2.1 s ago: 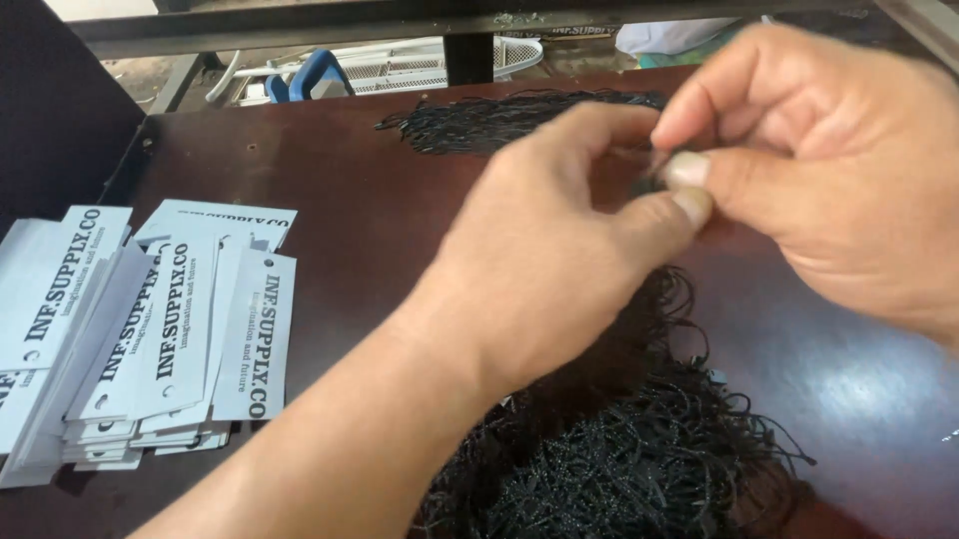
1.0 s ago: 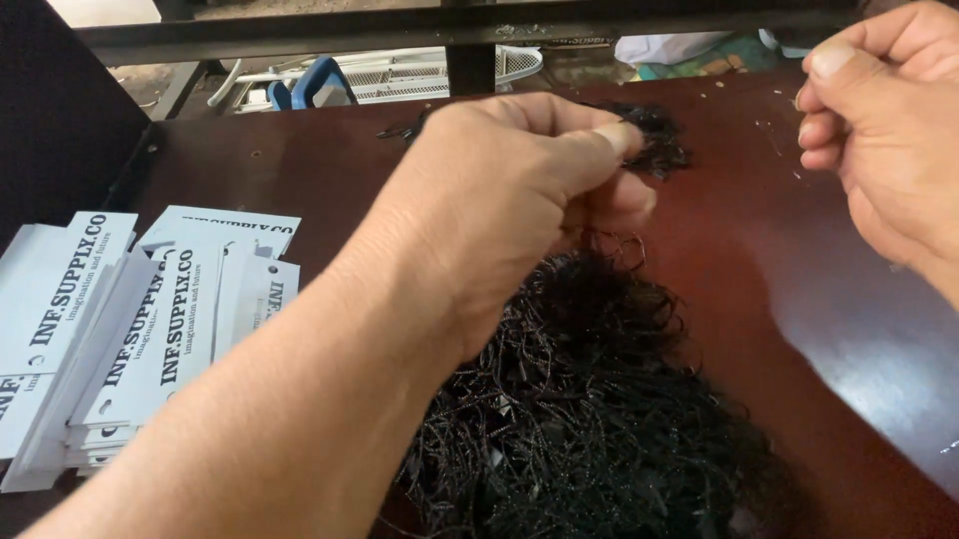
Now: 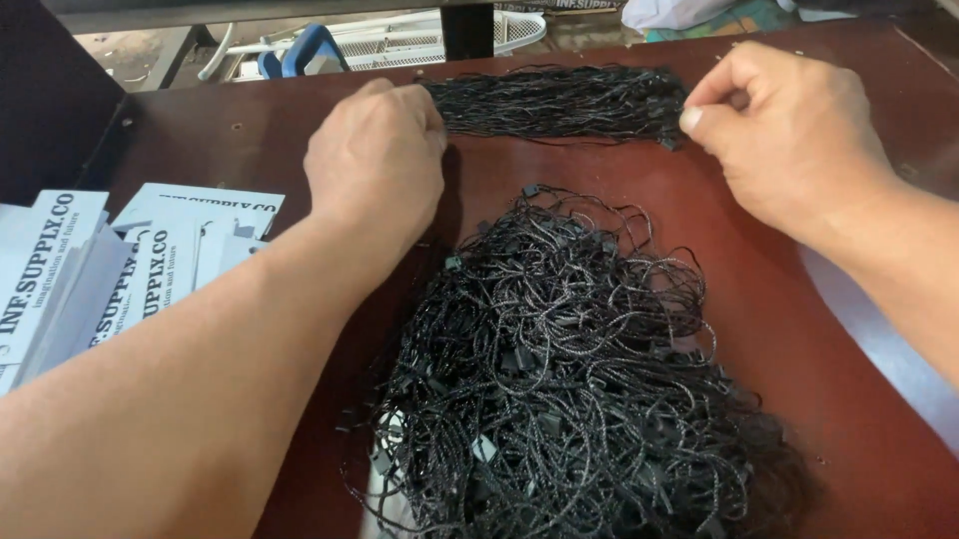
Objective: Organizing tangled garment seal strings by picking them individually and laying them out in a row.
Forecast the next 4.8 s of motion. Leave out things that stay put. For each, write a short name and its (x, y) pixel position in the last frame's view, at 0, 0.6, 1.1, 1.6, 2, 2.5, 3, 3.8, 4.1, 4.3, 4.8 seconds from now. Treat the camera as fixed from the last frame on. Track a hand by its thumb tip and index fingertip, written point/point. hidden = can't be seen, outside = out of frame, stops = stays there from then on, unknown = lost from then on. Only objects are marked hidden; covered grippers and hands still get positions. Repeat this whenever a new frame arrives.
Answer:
black seal string: hidden hidden (666, 272) (657, 255) (672, 256) (681, 255) (694, 243) (695, 258) (696, 256) (696, 245) (666, 204)
left hand: (422, 132)/(432, 147) (417, 130)/(409, 127) (438, 165)/(437, 164) (448, 169)/(453, 184) (397, 142)/(413, 146) (430, 168)/(446, 182) (437, 172)/(450, 185) (443, 178)/(454, 191) (441, 174)/(455, 186) (505, 136)/(513, 124) (696, 173)/(678, 208)
right hand: (693, 118)/(692, 120) (697, 111)/(701, 115) (684, 275)/(658, 270) (698, 248)/(670, 239) (705, 235)/(701, 228) (720, 224)/(695, 218) (740, 211)/(734, 207) (721, 226)/(712, 221) (729, 221)/(724, 208) (725, 192)/(730, 193) (681, 132)/(682, 105)

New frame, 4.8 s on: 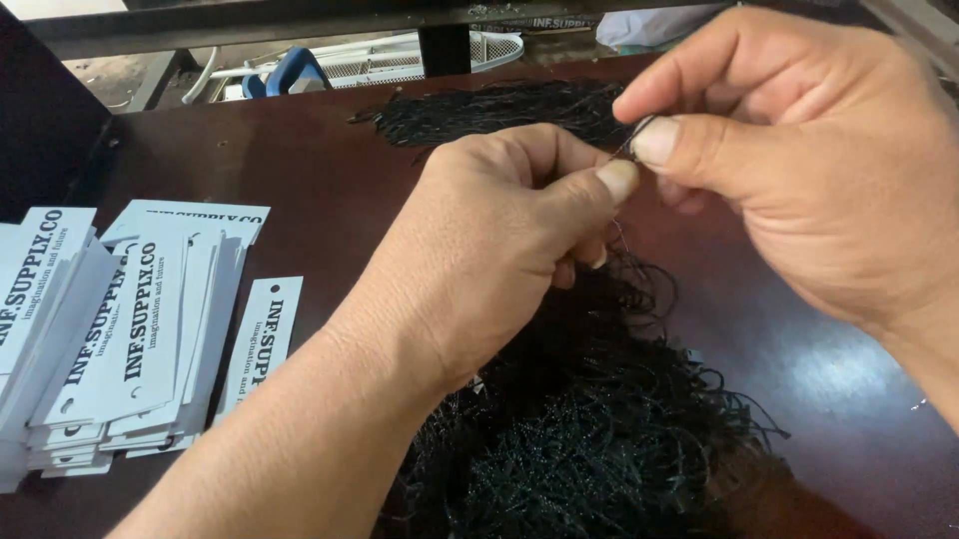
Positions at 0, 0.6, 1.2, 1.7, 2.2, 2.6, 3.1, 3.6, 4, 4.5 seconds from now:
black seal string: (617, 202) (647, 221) (664, 128) (535, 160) (533, 154) (531, 150) (532, 147) hidden hidden hidden
left hand: (637, 172)/(625, 204) (658, 181)/(569, 115) (614, 159)/(596, 191) (395, 170)/(410, 188) (416, 155)/(421, 165) (418, 149)/(418, 155) (400, 145)/(388, 141) (405, 142)/(400, 144) (405, 143)/(402, 149) (413, 196)/(407, 200)
right hand: (629, 137)/(627, 114) (658, 160)/(649, 142) (752, 43)/(727, 51) (663, 160)/(662, 149) (642, 149)/(640, 147) (643, 138)/(642, 139) (668, 156)/(659, 155) (600, 226)/(620, 244) (598, 247)/(605, 247) (608, 242)/(615, 244)

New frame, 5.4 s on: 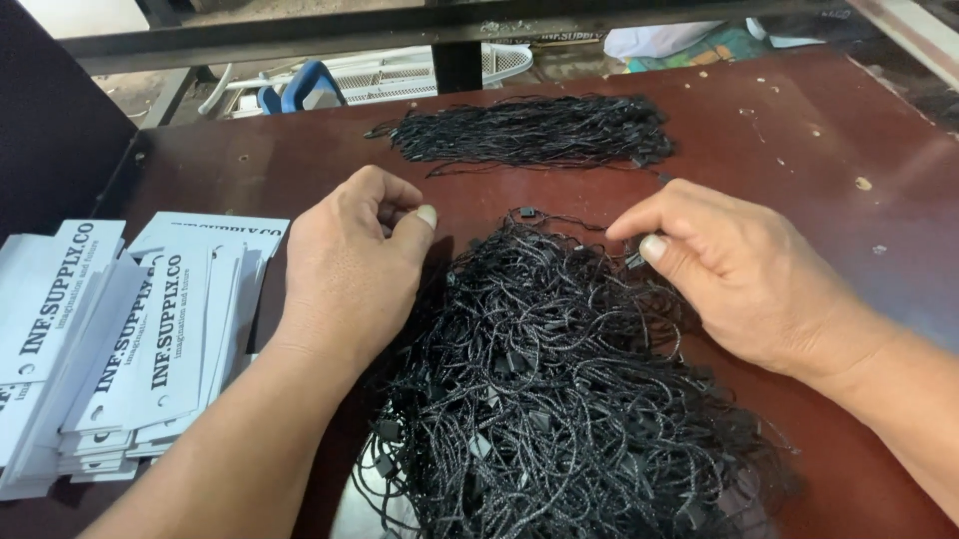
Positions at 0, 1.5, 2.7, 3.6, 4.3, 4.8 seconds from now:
black seal string: (629, 266) (613, 227) (622, 203) (649, 197) (537, 189) (534, 166)
left hand: (421, 210)/(424, 218) (626, 201)/(616, 223) (582, 213)/(584, 245) (624, 222)/(614, 264) (404, 196)/(419, 215) (410, 168)/(418, 177)
right hand: (652, 243)/(624, 240) (625, 156)/(640, 165) (676, 162)/(684, 153) (718, 87)/(719, 83) (661, 176)/(654, 185) (653, 158)/(656, 162)

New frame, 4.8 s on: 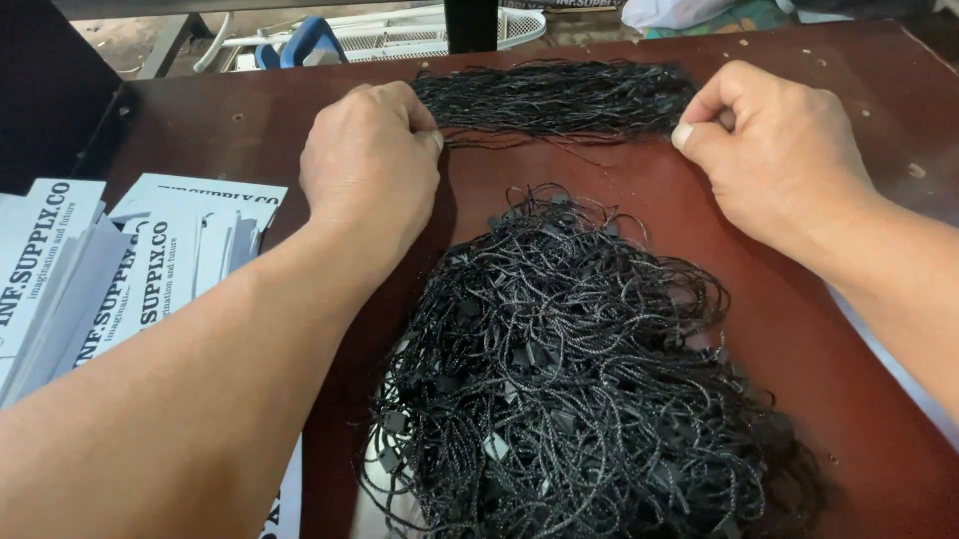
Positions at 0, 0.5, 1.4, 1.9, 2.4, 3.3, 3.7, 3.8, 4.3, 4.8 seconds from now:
black seal string: hidden hidden hidden hidden hidden hidden (626, 216) (629, 219) (648, 227) (686, 227)
left hand: (422, 135)/(430, 145) (498, 156)/(474, 163) (480, 151)/(451, 168) (479, 137)/(451, 141) (465, 122)/(443, 116) (549, 222)/(533, 226) (548, 232)/(529, 233) (548, 234)/(529, 234) (619, 184)/(601, 189) (679, 250)/(722, 194)
right hand: (689, 133)/(692, 138) (692, 129)/(691, 136) (700, 116)/(702, 131) (738, 117)/(722, 125) (709, 254)/(669, 245) (672, 267)/(623, 231) (680, 239)/(690, 262) (685, 238)/(693, 263) (679, 279)/(689, 269) (688, 222)/(682, 214)

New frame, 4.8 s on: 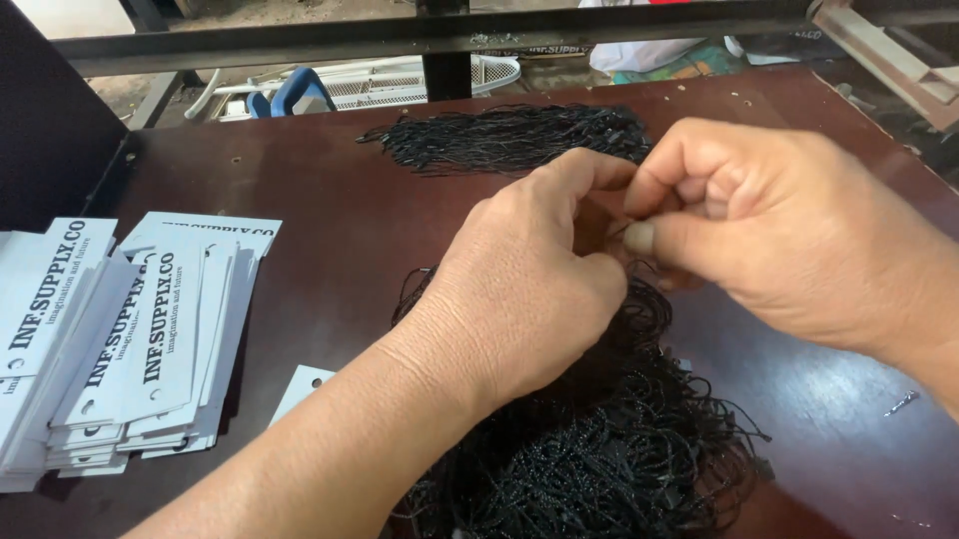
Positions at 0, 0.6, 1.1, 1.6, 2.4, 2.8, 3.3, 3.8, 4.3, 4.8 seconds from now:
black seal string: (617, 240) (631, 185) (613, 193) (560, 187) (527, 153) (524, 149) hidden hidden hidden hidden
left hand: (607, 256)/(642, 211) (605, 177)/(588, 222) (557, 221)/(563, 219) (441, 188)/(441, 204) (410, 158)/(405, 164) (415, 155)/(413, 162) (388, 150)/(382, 146) (384, 176)/(377, 168) (384, 178)/(383, 172) (384, 178)/(384, 173)
right hand: (621, 236)/(617, 229) (726, 147)/(706, 136) (723, 136)/(706, 118) (694, 186)/(679, 186) (645, 147)/(640, 145) (645, 142)/(632, 144) (673, 141)/(655, 135) (631, 286)/(615, 287) (648, 267)/(621, 260) (638, 285)/(619, 283)

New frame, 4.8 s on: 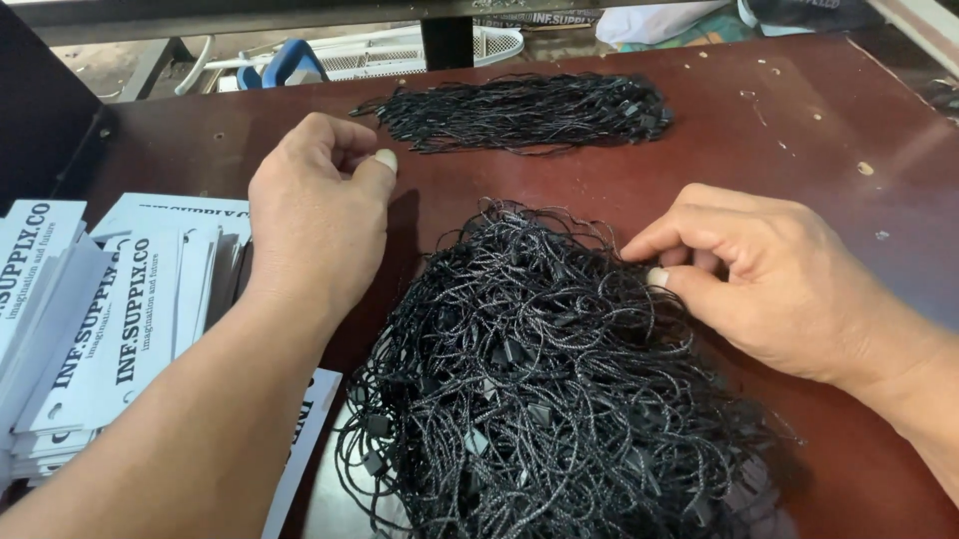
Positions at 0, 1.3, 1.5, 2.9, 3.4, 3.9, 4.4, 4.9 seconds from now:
black seal string: (629, 266) (646, 242) (635, 239) (631, 234) (630, 232) (631, 236) stops
right hand: (658, 273)/(638, 271) (696, 219)/(671, 216) (693, 221)/(686, 225) (670, 230)/(679, 242) (681, 234)/(688, 227) (688, 233)/(666, 234) (679, 241)/(688, 237) (694, 243)/(680, 239)

